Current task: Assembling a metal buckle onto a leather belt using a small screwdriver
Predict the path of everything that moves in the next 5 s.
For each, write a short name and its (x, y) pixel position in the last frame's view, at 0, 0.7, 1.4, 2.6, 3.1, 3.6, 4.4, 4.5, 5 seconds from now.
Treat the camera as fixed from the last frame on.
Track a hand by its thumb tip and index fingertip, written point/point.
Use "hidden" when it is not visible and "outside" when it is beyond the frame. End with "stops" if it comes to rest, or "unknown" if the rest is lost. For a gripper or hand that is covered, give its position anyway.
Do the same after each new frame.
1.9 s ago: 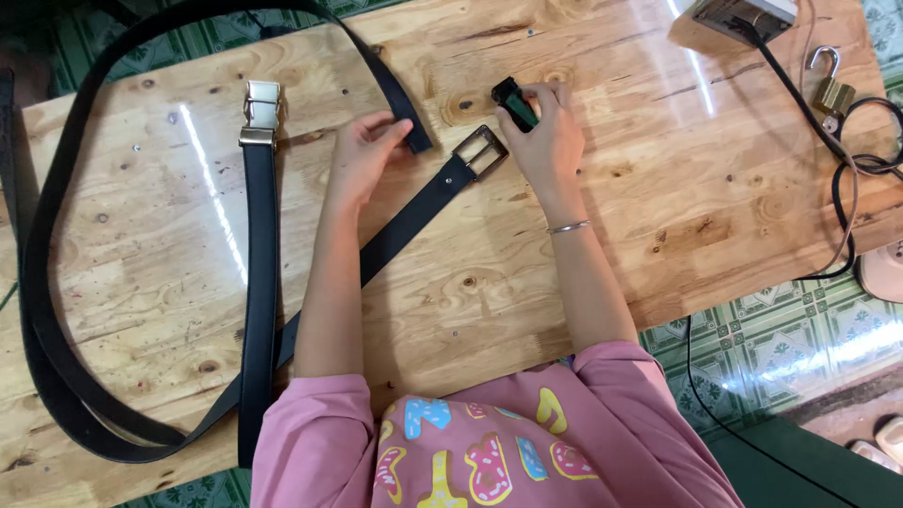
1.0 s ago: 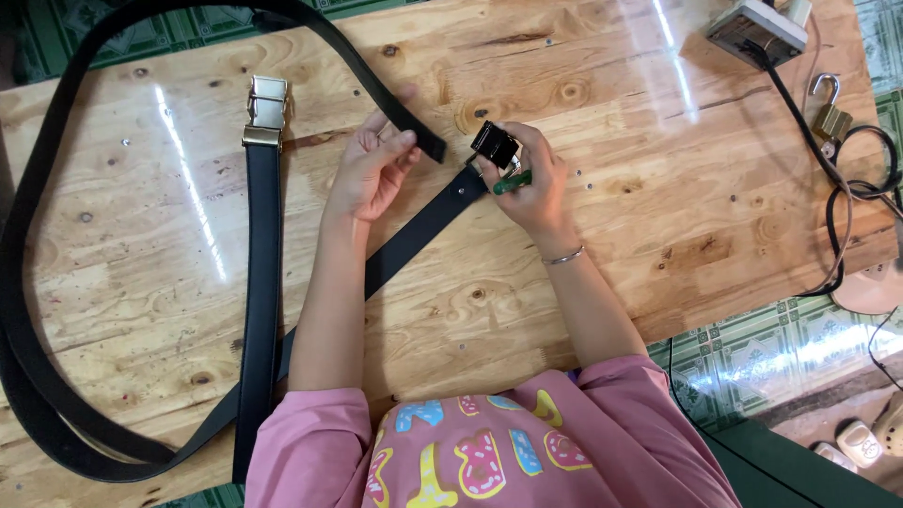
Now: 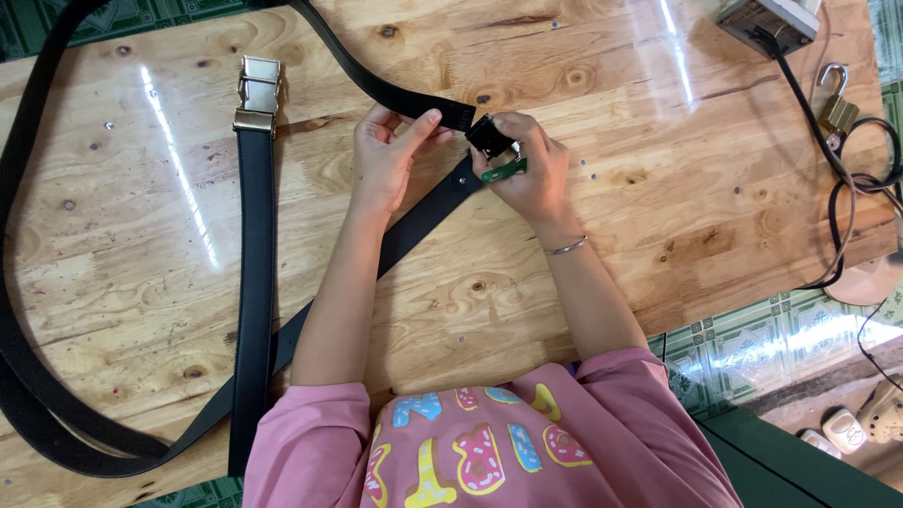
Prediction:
black leather belt strap: (48, 59) (37, 64) (29, 71) (45, 41) (64, 28) (64, 32) (59, 25) stops
small green screwdriver: (504, 171) (509, 183) (496, 174) (518, 171) (526, 168) (522, 169) (512, 174) stops
left hand: (437, 115)/(423, 110) (429, 133)/(418, 120) (439, 125)/(425, 116) (444, 127)/(431, 120) (454, 133)/(444, 126) (460, 134)/(447, 125) (471, 146)/(465, 120) (474, 147)/(468, 122) (473, 145)/(468, 105)
right hand: (474, 142)/(498, 128) (483, 161)/(515, 140) (460, 134)/(483, 111) (474, 148)/(479, 122) (484, 151)/(489, 125) (478, 153)/(482, 124) (474, 155)/(479, 130) (473, 155)/(477, 130) (471, 151)/(492, 102)

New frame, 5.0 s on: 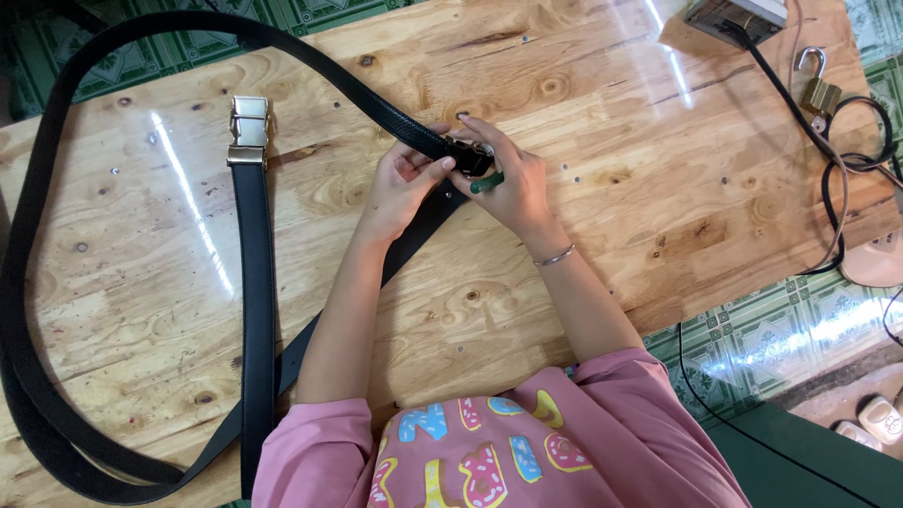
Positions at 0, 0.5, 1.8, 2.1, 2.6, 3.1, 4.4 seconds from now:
black leather belt strap: (61, 92) (53, 101) (45, 105) (46, 105) (64, 76) (68, 71) (35, 173)
black metal buckle: (471, 158) (464, 156) (464, 153) (463, 153) (469, 146) (474, 137) (532, 108)
small green screwdriver: (487, 182) (488, 179) (500, 174) (498, 175) (505, 173) (511, 168) (573, 117)
black belt with gold clamp buckle: (258, 291) (258, 291) (258, 291) (258, 291) (258, 291) (258, 291) (250, 308)
left hand: (454, 160)/(445, 123) (442, 152)/(430, 116) (437, 158)/(442, 140) (439, 159)/(440, 143) (445, 159)/(428, 137) (438, 152)/(435, 140) (279, 171)/(232, 160)
right hand: (451, 167)/(463, 119) (448, 169)/(459, 136) (469, 149)/(471, 179) (468, 154)/(476, 183) (477, 161)/(478, 170) (490, 151)/(496, 165) (563, 126)/(554, 110)

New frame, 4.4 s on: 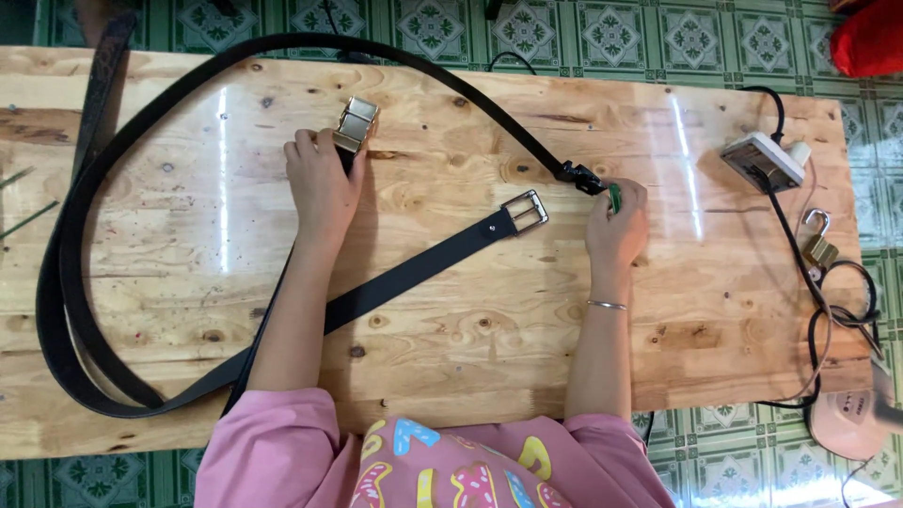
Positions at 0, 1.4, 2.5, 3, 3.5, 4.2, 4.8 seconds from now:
black leather belt strap: (183, 87) (198, 49) stops
small green screwdriver: (615, 198) (452, 206) (447, 205) (444, 204) (443, 205) (444, 205) (465, 209)
black belt with gold clamp buckle: (289, 264) (322, 261) (324, 251) (325, 253) (327, 254) (328, 251) (327, 259)
left hand: (363, 157)/(329, 135) (417, 182)/(392, 159) (412, 184)/(386, 154) (412, 191)/(395, 157) (410, 193)/(392, 161) (409, 188)/(392, 156) (436, 214)/(423, 184)
right hand: (605, 202)/(600, 187) (452, 210)/(450, 199) (437, 205)/(439, 188) (444, 204)/(429, 208) (443, 198)/(430, 204) (442, 200)/(430, 203) (443, 208)/(480, 165)

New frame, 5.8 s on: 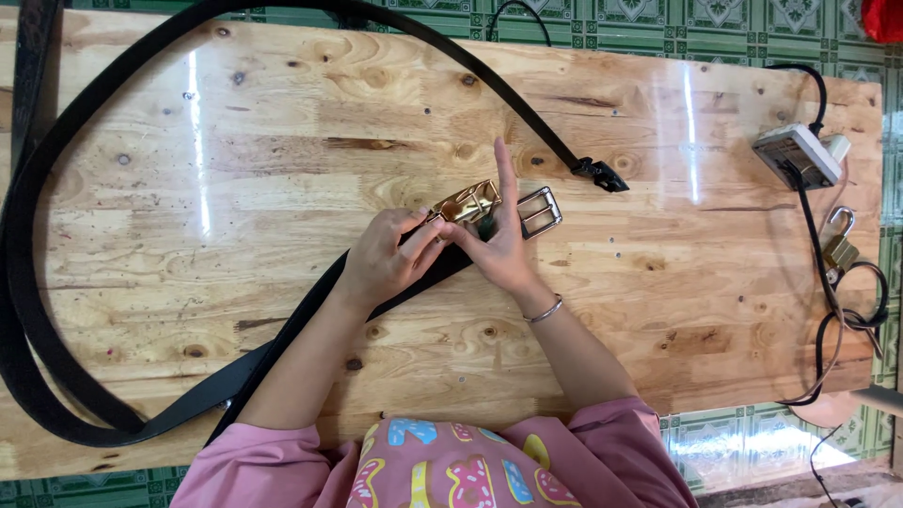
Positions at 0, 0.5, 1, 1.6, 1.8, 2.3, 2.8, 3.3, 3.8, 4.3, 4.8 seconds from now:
small green screwdriver: (487, 224) (485, 227) (508, 219) (502, 198) (497, 182) (487, 184) (481, 185) (448, 198) (438, 211) (432, 214) (431, 217)
black belt with gold clamp buckle: (322, 286) (327, 284) (330, 282) (326, 280) (321, 283) (294, 310) (304, 299) (308, 298) (308, 295) (313, 287) (313, 286)
left hand: (443, 237)/(444, 221) (439, 226)/(429, 208) (446, 217)/(432, 189) (398, 182)/(381, 150) (375, 182)/(372, 148) (349, 195)/(336, 152) (401, 192)/(412, 162) (412, 219)/(428, 217) (351, 191)/(354, 175) (357, 196)/(359, 155) (357, 197)/(356, 152)
right hand: (440, 227)/(498, 142) (444, 222)/(472, 152) (489, 208)/(517, 165) (493, 208)/(501, 164) (490, 198)/(525, 162) (484, 202)/(519, 166) (479, 202)/(501, 167) (455, 208)/(468, 186) (434, 211)/(425, 196) (423, 214)/(413, 199) (422, 217)/(412, 203)

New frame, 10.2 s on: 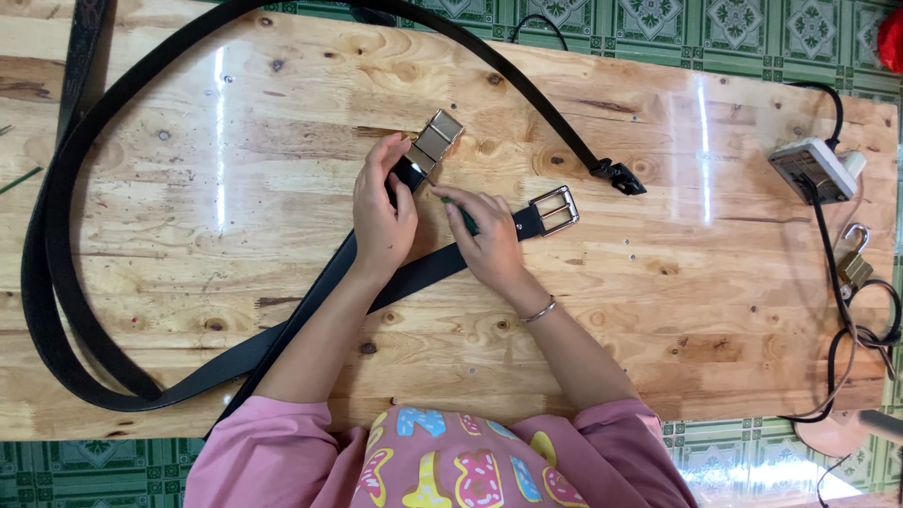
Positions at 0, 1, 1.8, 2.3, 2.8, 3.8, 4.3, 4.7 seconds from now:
small green screwdriver: (451, 205) (590, 227) (570, 233) (570, 234) (563, 238) stops
black belt with gold clamp buckle: (339, 264) (354, 253) (363, 254) stops
left hand: (396, 180)/(401, 137) (464, 205)/(446, 213) (508, 250)/(522, 237) (503, 251)/(519, 240) stops
right hand: (448, 205)/(433, 190) (580, 222)/(576, 218) (571, 231)/(565, 227) (570, 229)/(566, 225) (561, 235)/(559, 232) stops

